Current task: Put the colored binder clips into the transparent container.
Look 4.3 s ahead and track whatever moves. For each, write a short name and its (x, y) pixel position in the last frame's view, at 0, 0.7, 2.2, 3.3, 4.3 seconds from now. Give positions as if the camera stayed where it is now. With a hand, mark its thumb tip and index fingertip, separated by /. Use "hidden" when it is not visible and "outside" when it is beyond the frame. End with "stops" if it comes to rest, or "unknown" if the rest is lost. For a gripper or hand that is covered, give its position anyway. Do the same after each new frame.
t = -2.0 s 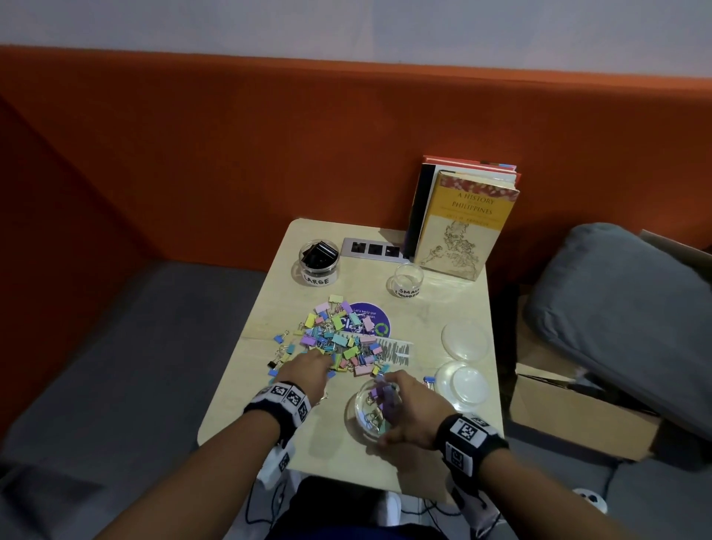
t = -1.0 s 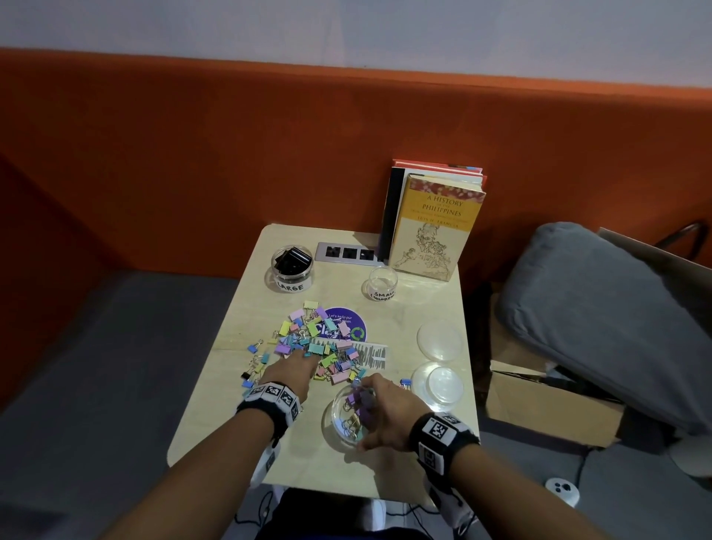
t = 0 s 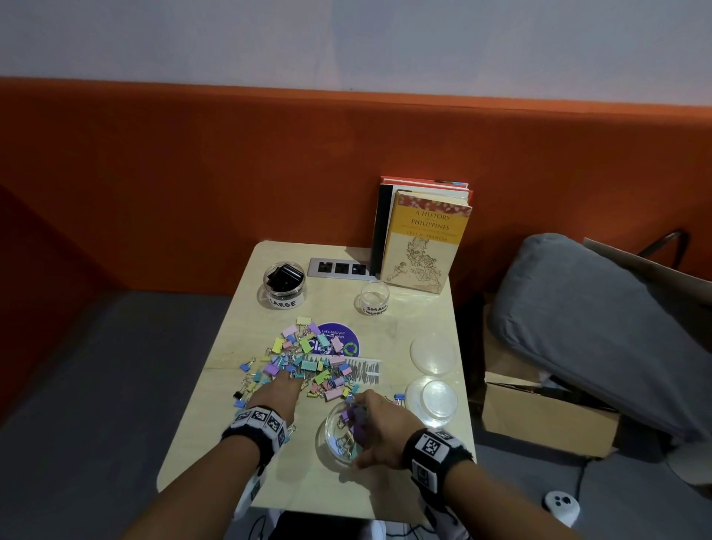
round transparent plastic container: (346, 431) (347, 431) (332, 430) (308, 425) (307, 424)
left hand: (282, 405)/(292, 389) (273, 394)/(291, 379) (332, 462)/(336, 391) (299, 451)/(299, 393) (300, 449)/(299, 390)
right hand: (351, 466)/(357, 399) (351, 466)/(358, 398) (331, 467)/(340, 399) (320, 391)/(324, 374) (346, 380)/(336, 370)

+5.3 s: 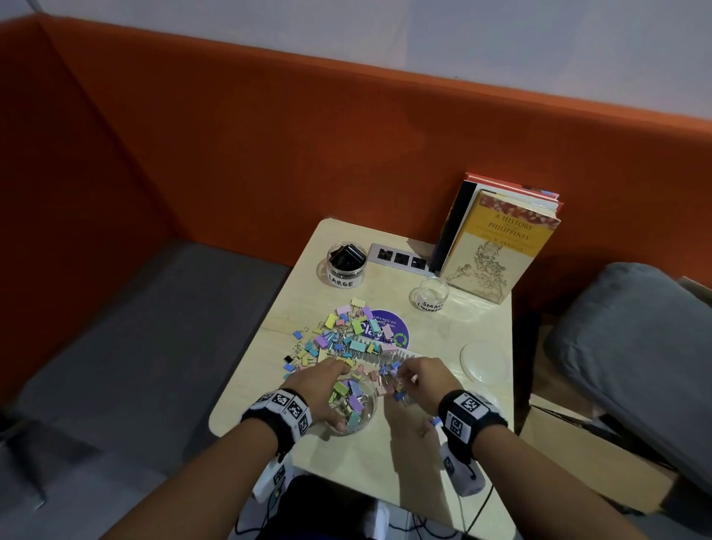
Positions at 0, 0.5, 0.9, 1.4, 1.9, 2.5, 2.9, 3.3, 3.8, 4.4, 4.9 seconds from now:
round transparent plastic container: (352, 403) (351, 404) (352, 403) (351, 403) (351, 404) (351, 401) (370, 400) stops
left hand: (344, 424)/(347, 368) (343, 425)/(347, 370) (343, 425)/(347, 370) (343, 425)/(347, 370) (341, 426)/(346, 371) (347, 424)/(347, 372) (314, 341)/(315, 332) (326, 345)/(326, 333) (343, 341)/(348, 340) (363, 380)/(367, 366) (308, 358)/(311, 357)
right hand: (410, 379)/(399, 378) (392, 393)/(390, 392) (392, 399)/(389, 397) (389, 396)/(391, 391) (395, 382)/(392, 380) (354, 430)/(355, 366) (381, 425)/(378, 365) stops

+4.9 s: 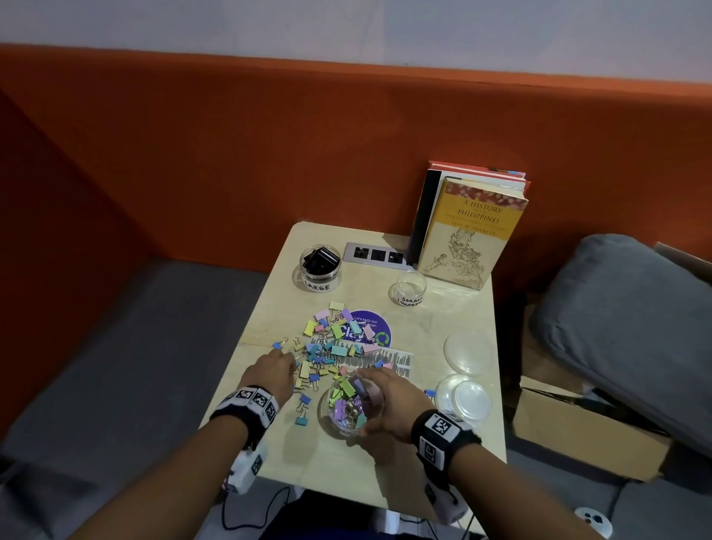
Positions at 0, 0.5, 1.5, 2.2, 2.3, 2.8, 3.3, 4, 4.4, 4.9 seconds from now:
round transparent plastic container: (354, 405) (350, 406) (351, 406) (352, 405) (351, 405) (352, 406) (355, 410) (345, 405) (335, 401) (327, 406)
left hand: (288, 369)/(292, 367) (325, 352)/(344, 338) (323, 358)/(336, 348) (328, 351)/(338, 349) (332, 344)/(339, 340) (329, 349)/(333, 344) (352, 393)/(356, 384) (333, 426)/(348, 368) (324, 420)/(345, 367) (315, 420)/(332, 371)
right hand: (361, 431)/(361, 367) (359, 433)/(361, 366) (360, 435)/(362, 368) (360, 434)/(364, 367) (360, 433)/(363, 367) (362, 431)/(363, 368) (360, 432)/(362, 368) (352, 429)/(352, 368) (336, 431)/(338, 371) (353, 392)/(361, 376)

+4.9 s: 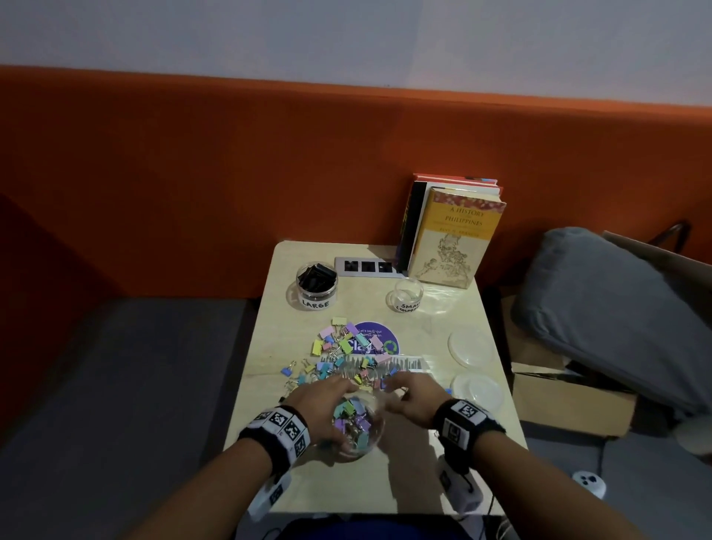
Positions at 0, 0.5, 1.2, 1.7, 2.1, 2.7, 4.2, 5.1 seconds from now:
left hand: (349, 440)/(355, 387) (347, 441)/(353, 386) (348, 440)/(353, 387) (349, 443)/(353, 389) (350, 445)/(352, 388) (349, 442)/(352, 388) (300, 372)/(309, 368) (320, 379)/(329, 363)
right hand: (381, 404)/(383, 387) (384, 377)/(381, 362) (394, 380)/(396, 372) (372, 412)/(362, 400) (382, 377)/(377, 358) (385, 378)/(383, 374) (361, 454)/(360, 385) (361, 455)/(367, 384)

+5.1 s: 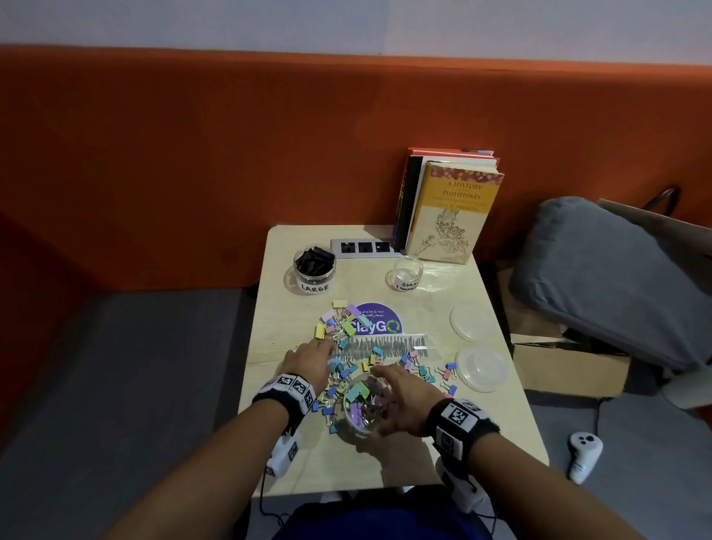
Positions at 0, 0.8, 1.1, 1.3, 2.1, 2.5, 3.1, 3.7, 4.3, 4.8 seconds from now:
left hand: (326, 362)/(333, 346) (320, 363)/(329, 361) (326, 371)/(345, 358) (328, 372)/(337, 355) (334, 352)/(341, 352) (366, 379)/(370, 371) (335, 395)/(329, 376) (331, 393)/(334, 384) (359, 391)/(362, 378) (353, 382)/(356, 375)

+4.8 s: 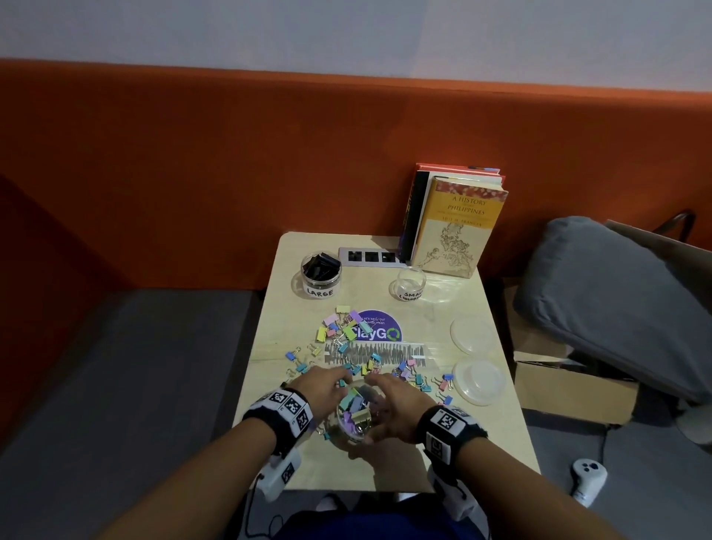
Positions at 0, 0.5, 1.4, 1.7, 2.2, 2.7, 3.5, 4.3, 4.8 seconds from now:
left hand: (348, 384)/(352, 378) (359, 439)/(365, 374) (358, 438)/(352, 372) (374, 436)/(351, 372) stops
right hand: (366, 438)/(367, 374) (379, 432)/(360, 368) (388, 342)/(374, 333) (394, 337)/(383, 330) (383, 352)/(382, 348) (367, 353)/(358, 349) (377, 343)/(362, 331) (383, 349)/(380, 340) (372, 347)/(367, 346)

